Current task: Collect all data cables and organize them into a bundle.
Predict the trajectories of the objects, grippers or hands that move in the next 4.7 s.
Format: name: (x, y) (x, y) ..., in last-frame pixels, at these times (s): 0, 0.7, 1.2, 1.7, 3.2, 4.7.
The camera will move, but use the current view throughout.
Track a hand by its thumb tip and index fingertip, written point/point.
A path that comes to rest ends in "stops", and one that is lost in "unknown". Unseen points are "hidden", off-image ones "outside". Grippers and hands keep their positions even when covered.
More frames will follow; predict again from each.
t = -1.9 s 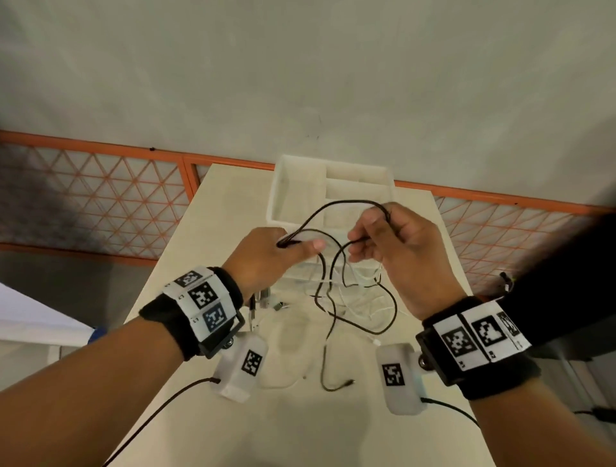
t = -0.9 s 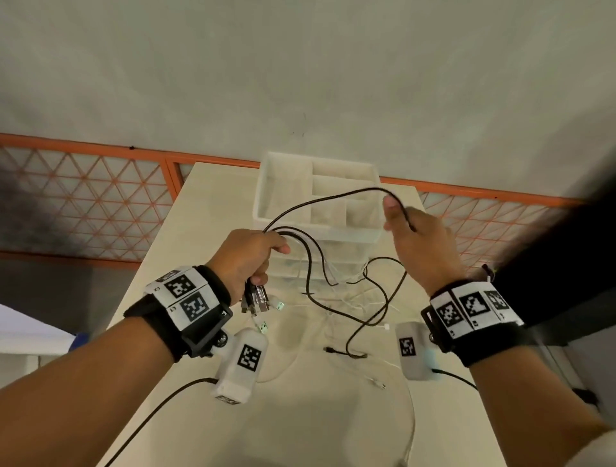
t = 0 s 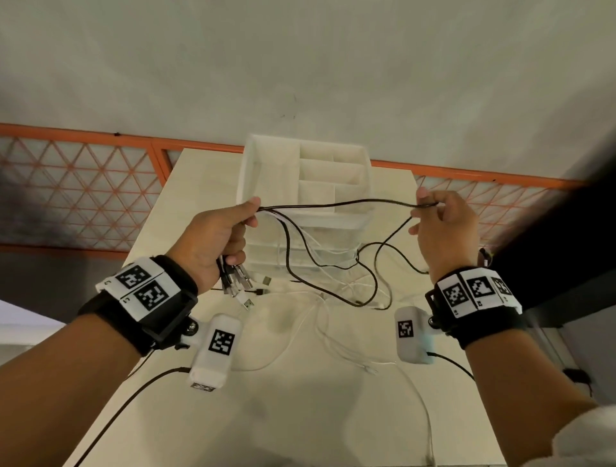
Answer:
bundle of black and white cables: (313, 248) (313, 252) (313, 254) (321, 300) (299, 246) (305, 246)
left hand: (257, 201)/(252, 223) (248, 202)/(250, 222) (249, 200)/(267, 225) (282, 283)/(263, 310) (265, 224)/(268, 240) (257, 201)/(262, 216)
right hand: (422, 185)/(417, 199) (422, 227)/(413, 235) (397, 266)/(384, 236) (358, 284)/(353, 264) (321, 251)/(327, 258) (389, 257)/(389, 224)

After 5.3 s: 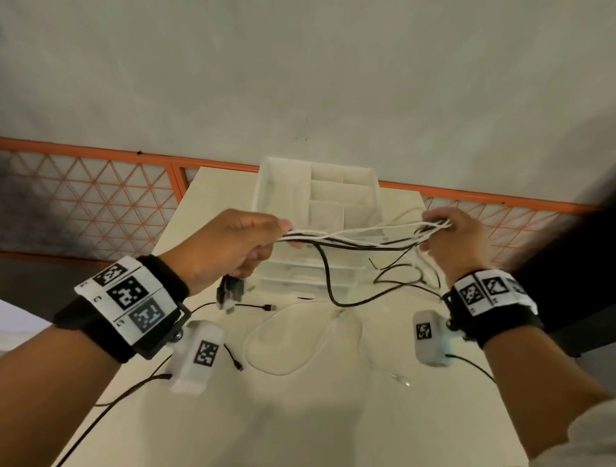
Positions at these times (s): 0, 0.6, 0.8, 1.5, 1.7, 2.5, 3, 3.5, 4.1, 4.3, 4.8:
bundle of black and white cables: (348, 241) (347, 266) (348, 291) (344, 301) (343, 296) (310, 284) (320, 279) (326, 291) (300, 288) (303, 293) (320, 280)
white data cable: (310, 358) (310, 358) (310, 358) (310, 358) (287, 371) (291, 317) (326, 264) (430, 241) hidden hidden hidden
left hand: (286, 221)/(299, 242) (324, 236)/(312, 268) (286, 281)/(260, 304) (287, 287)/(280, 305) (283, 268)/(282, 286) (297, 279)/(295, 296) (264, 236)/(247, 255) (260, 245)/(237, 265) (293, 308)/(306, 298) (282, 299)/(288, 311) (274, 230)/(308, 270)
right hand: (431, 239)/(417, 224) (354, 293)/(364, 308) (420, 284)/(408, 276) (303, 334)/(326, 347) (323, 352)/(331, 355) (279, 326)/(278, 326) (388, 294)/(398, 315) (421, 227)/(432, 217) (290, 297)/(287, 281) (304, 304)/(299, 296) (306, 285)/(293, 266)

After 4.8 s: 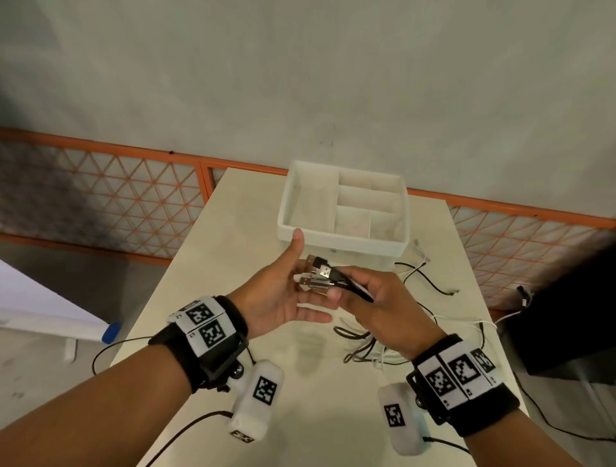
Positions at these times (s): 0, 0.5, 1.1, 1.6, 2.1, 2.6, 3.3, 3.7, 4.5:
bundle of black and white cables: (346, 286) (343, 296) (328, 285) (327, 287) (323, 301) (322, 304) (320, 281) (326, 279) (332, 272)
black data cable: (116, 343) (116, 343) (116, 343) (116, 343) (244, 300) (275, 320) (287, 351) (298, 344) (300, 331)
left hand: (304, 234)/(334, 275) (377, 299)/(367, 313) (328, 261)/(332, 280) (311, 263)/(313, 276) (230, 316)/(236, 301) (264, 329)/(265, 323) (292, 287)/(283, 271) (311, 242)/(324, 271) (346, 216)/(340, 252)
right hand: (333, 290)/(321, 270) (316, 316)/(334, 256) (330, 278)/(329, 273) (311, 296)/(326, 304) (315, 309)/(325, 326) (314, 310)/(324, 324) (313, 286)/(318, 304) (314, 286)/(307, 289) (299, 278)/(295, 260)

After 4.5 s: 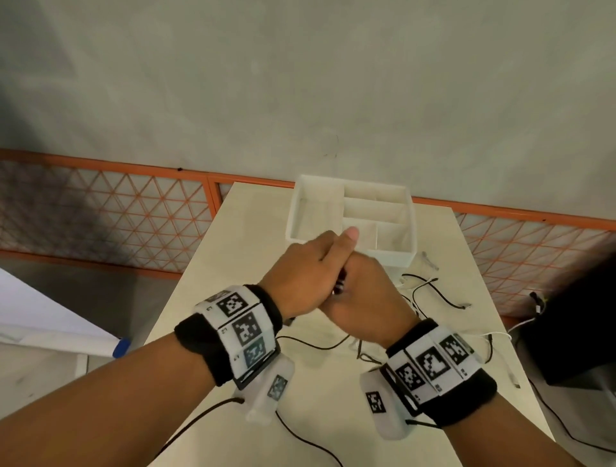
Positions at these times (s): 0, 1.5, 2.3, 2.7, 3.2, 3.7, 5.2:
bundle of black and white cables: (342, 285) (334, 279) (336, 255) (335, 259) (343, 249) (356, 267) (343, 208)
left hand: (354, 229)/(348, 264) (325, 246)/(317, 272) (277, 178)/(279, 207) (319, 206)/(316, 235) (254, 242)/(254, 273) (371, 221)/(384, 259) (305, 149)/(293, 188)
right hand: (309, 291)/(304, 274) (326, 292)/(329, 266) (391, 345)/(405, 339) (308, 293)/(348, 200) (438, 245)/(427, 230) (390, 243)/(394, 234) (405, 311)/(410, 330)

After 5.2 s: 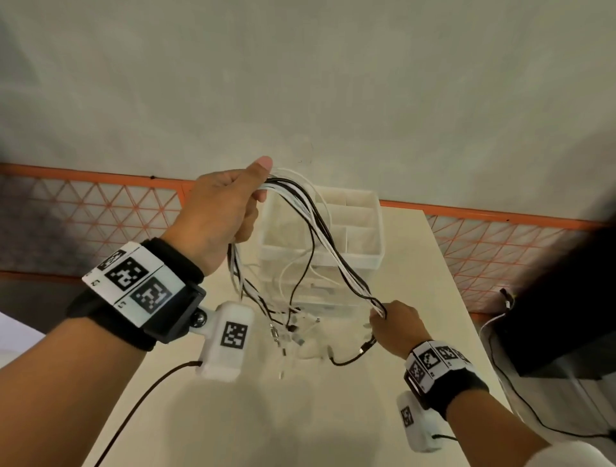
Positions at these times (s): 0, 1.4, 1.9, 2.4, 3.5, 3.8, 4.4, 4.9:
bundle of black and white cables: (310, 214) (288, 234) (303, 235) (302, 239) (309, 237) (314, 231) (303, 225) (327, 248)
left hand: (265, 158)/(255, 196) (257, 181)/(246, 219) (279, 186)/(269, 222) (270, 177)/(262, 214) (267, 167)/(262, 204) (303, 187)/(294, 226) (269, 164)/(262, 202) (330, 236)/(306, 262)
right hand: (376, 312)/(381, 330) (304, 277)/(316, 299) (323, 269)/(309, 262) (328, 290)/(317, 281) (346, 318)/(339, 325) (301, 247)/(318, 227) (364, 317)/(350, 312) (323, 248)/(338, 268)

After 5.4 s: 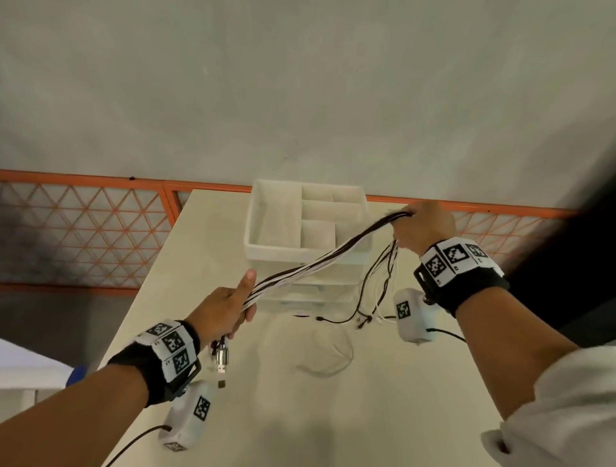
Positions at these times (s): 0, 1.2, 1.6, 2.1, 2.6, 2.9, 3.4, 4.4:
bundle of black and white cables: (332, 255) (320, 317) (305, 292) (326, 280) (308, 295) (300, 289) (307, 297) (301, 294)
left hand: (257, 270)/(248, 319) (291, 305)/(284, 314) (290, 305)/(287, 314) (261, 247)/(294, 277) (290, 251)/(306, 285) (286, 255)/(301, 288) (307, 264)/(304, 296) (284, 251)/(305, 295)
right hand: (404, 225)/(394, 232) (337, 329)/(323, 290) (317, 297)/(307, 286) (317, 287)/(305, 267) (299, 301)/(288, 299) (295, 298)/(305, 297) (291, 301)/(287, 291) (297, 289)/(302, 284)

